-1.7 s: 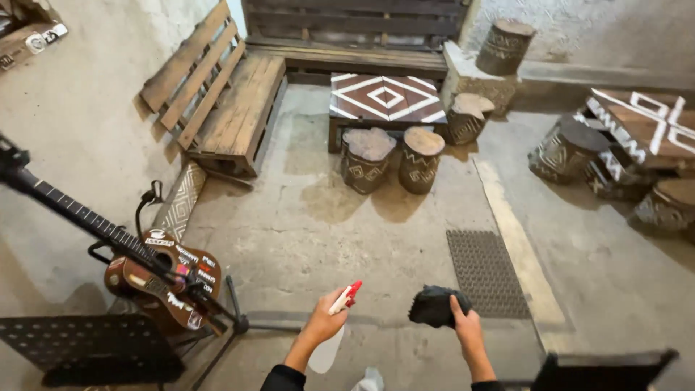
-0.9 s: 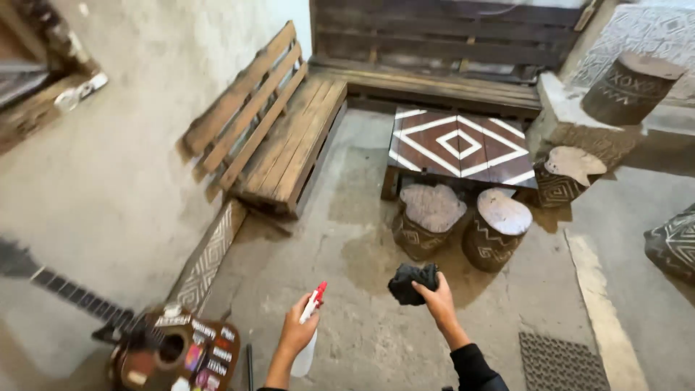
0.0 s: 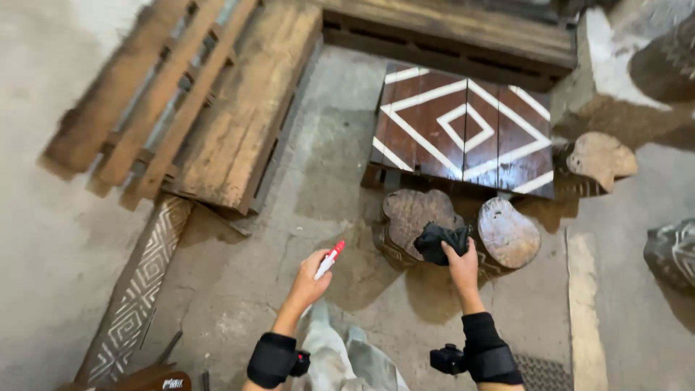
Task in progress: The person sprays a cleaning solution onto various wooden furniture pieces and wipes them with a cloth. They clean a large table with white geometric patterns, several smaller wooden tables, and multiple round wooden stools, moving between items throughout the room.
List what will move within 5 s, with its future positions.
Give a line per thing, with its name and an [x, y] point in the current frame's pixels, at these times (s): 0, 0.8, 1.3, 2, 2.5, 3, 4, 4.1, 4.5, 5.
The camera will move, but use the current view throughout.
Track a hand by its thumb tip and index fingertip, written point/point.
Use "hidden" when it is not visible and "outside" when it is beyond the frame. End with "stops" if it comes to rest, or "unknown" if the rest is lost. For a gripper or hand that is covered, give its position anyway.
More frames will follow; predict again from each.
white spray bottle with red nozzle: [320, 276] [387, 222] [380, 218] [385, 213] [412, 204] [412, 204] [413, 225] [408, 224] [384, 230] [382, 234]
dark grey and green cloth: [440, 242] [436, 231] [395, 199] [388, 201] [449, 212] [444, 192] [457, 223] [439, 222] [432, 237] [425, 237]
left hand: [327, 271]/[330, 254] [392, 220]/[393, 213] [382, 218]/[382, 210] [387, 214]/[387, 205] [419, 206]/[420, 198] [418, 206]/[419, 198] [419, 227]/[421, 219] [414, 226]/[415, 219] [387, 231]/[390, 223] [386, 236]/[387, 228]
right hand: [445, 245]/[460, 236] [437, 231]/[444, 230] [390, 214]/[393, 200] [388, 215]/[385, 200] [441, 227]/[444, 210] [435, 206]/[437, 189] [446, 237]/[450, 221] [426, 235]/[429, 221] [424, 251]/[422, 234] [424, 252]/[414, 241]

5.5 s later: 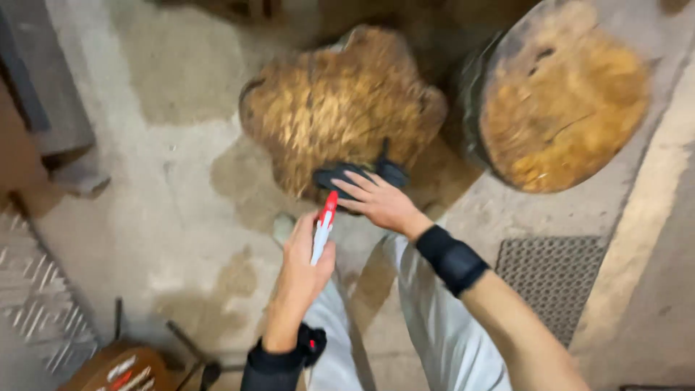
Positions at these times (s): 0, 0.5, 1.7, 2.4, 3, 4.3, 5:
white spray bottle with red nozzle: [319, 239] [326, 222] [250, 220] [255, 223] [487, 171] [533, 214] [539, 222]
dark grey and green cloth: [356, 177] [365, 195] [293, 177] [348, 102] [637, 49] [631, 68] [516, 137]
left hand: [327, 241]/[320, 211] [334, 218]/[327, 193] [259, 215]/[252, 194] [266, 215]/[258, 191] [508, 162]/[501, 136] [559, 206]/[559, 184] [549, 212]/[541, 192]
right hand: [363, 202]/[336, 192] [372, 216]/[349, 203] [301, 198]/[277, 189] [370, 133]/[339, 111] [662, 70]/[662, 16] [622, 109]/[615, 73] [542, 172]/[516, 161]

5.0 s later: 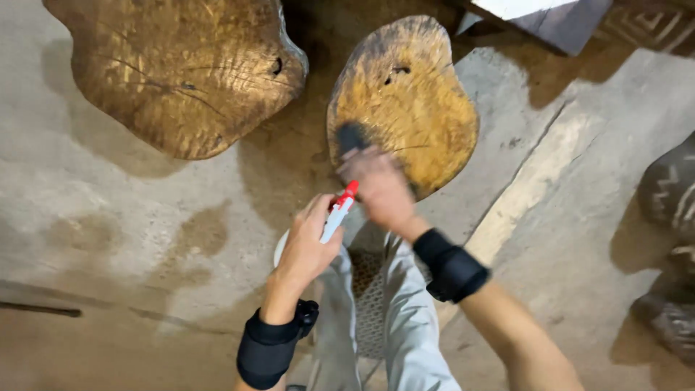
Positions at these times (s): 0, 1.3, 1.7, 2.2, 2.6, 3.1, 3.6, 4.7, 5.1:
white spray bottle with red nozzle: [324, 228] [327, 183] [323, 181] [317, 207] [310, 220] [323, 206] [333, 207] [318, 193] [336, 238]
dark grey and green cloth: [358, 148] [348, 131] [357, 95] [361, 94] [409, 26] [425, 73] [443, 80] [355, 154] [363, 138]
left hand: [336, 222]/[337, 201] [337, 181]/[330, 162] [331, 175]/[326, 154] [326, 198]/[322, 181] [319, 209]/[316, 194] [337, 196]/[332, 177] [346, 200]/[342, 182] [326, 185]/[319, 169] [343, 232]/[336, 218]
right hand: [369, 190]/[350, 170] [352, 154]/[325, 139] [342, 126]/[317, 103] [356, 129]/[332, 96] [411, 69]/[385, 31] [432, 123]/[404, 94] [449, 119]/[433, 84] [371, 172]/[341, 160] [381, 175]/[353, 148]

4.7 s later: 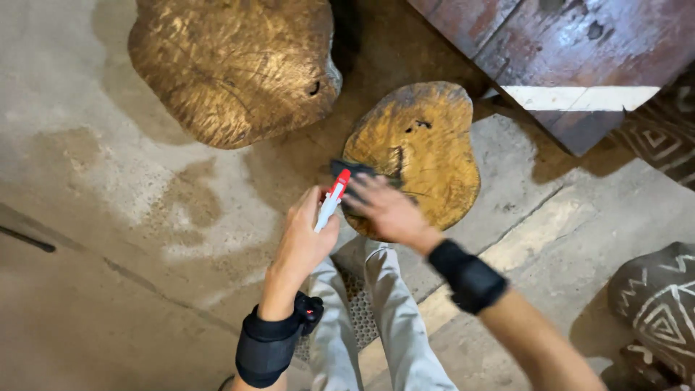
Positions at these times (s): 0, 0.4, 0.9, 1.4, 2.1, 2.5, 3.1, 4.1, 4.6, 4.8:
white spray bottle with red nozzle: [323, 214] [326, 256] [324, 291] [351, 276] [412, 294] [540, 271] outside outside outside outside
dark grey and green cloth: [364, 182] [375, 170] [357, 188] [435, 91] [461, 148] [606, 185] outside outside [681, 185] outside
left hand: [332, 208]/[330, 193] [334, 252]/[332, 238] [335, 286]/[333, 272] [362, 271]/[357, 253] [423, 287]/[418, 269] [557, 267]/[559, 251] outside outside outside outside
right hand: [373, 203]/[350, 184] [381, 207]/[364, 176] [370, 224]/[344, 201] [416, 118]/[400, 87] [458, 185]/[434, 157] [619, 200]/[595, 173] outside outside [669, 201]/[651, 183] [691, 208]/[673, 189]

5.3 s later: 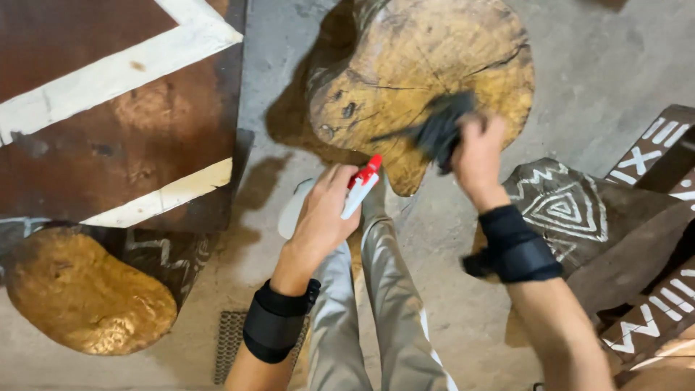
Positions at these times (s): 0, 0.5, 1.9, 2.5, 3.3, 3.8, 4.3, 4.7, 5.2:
white spray bottle with red nozzle: [341, 198] [377, 146] [308, 207] [301, 213] [400, 194] [432, 173] [410, 166] [379, 164] [324, 191]
dark grey and green cloth: [443, 128] [468, 64] [317, 111] [320, 110] [448, 130] [479, 80] [470, 86] [400, 110] [325, 80]
left hand: [355, 195]/[359, 172] [389, 143]/[389, 119] [318, 199]/[314, 172] [315, 210]/[308, 179] [431, 198]/[437, 165] [456, 171]/[460, 145] [428, 161]/[432, 135] [392, 158]/[392, 132] [334, 187]/[334, 158]
right hand: [450, 147]/[451, 135] [465, 98]/[471, 67] [333, 149]/[329, 131] [327, 155]/[325, 138] [454, 157]/[468, 112] [450, 95]/[482, 39] [456, 102]/[495, 50] [399, 137]/[404, 88] [333, 109]/[344, 59]

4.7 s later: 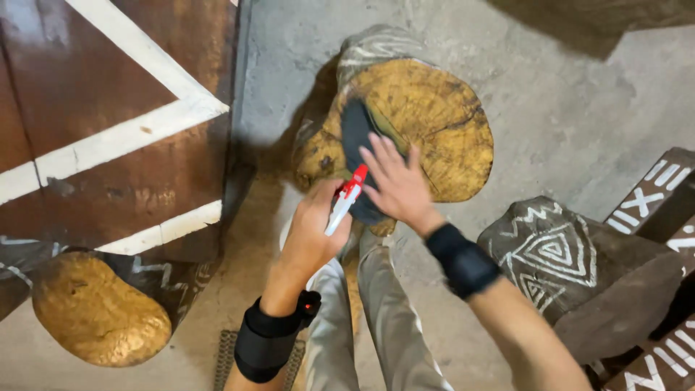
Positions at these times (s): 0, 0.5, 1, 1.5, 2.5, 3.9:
white spray bottle with red nozzle: [331, 214] [285, 235] [264, 248] [284, 249] [297, 248] outside
dark grey and green cloth: [369, 157] [301, 132] [399, 111] [406, 182] [305, 160] outside
left hand: [343, 208]/[343, 187] [295, 231]/[294, 207] [274, 247]/[271, 223] [298, 247]/[295, 221] [308, 240]/[306, 217] outside
right hand: [370, 181]/[372, 139] [310, 155]/[317, 115] [401, 126]/[420, 89] [425, 193]/[430, 169] [299, 174]/[286, 136] outside

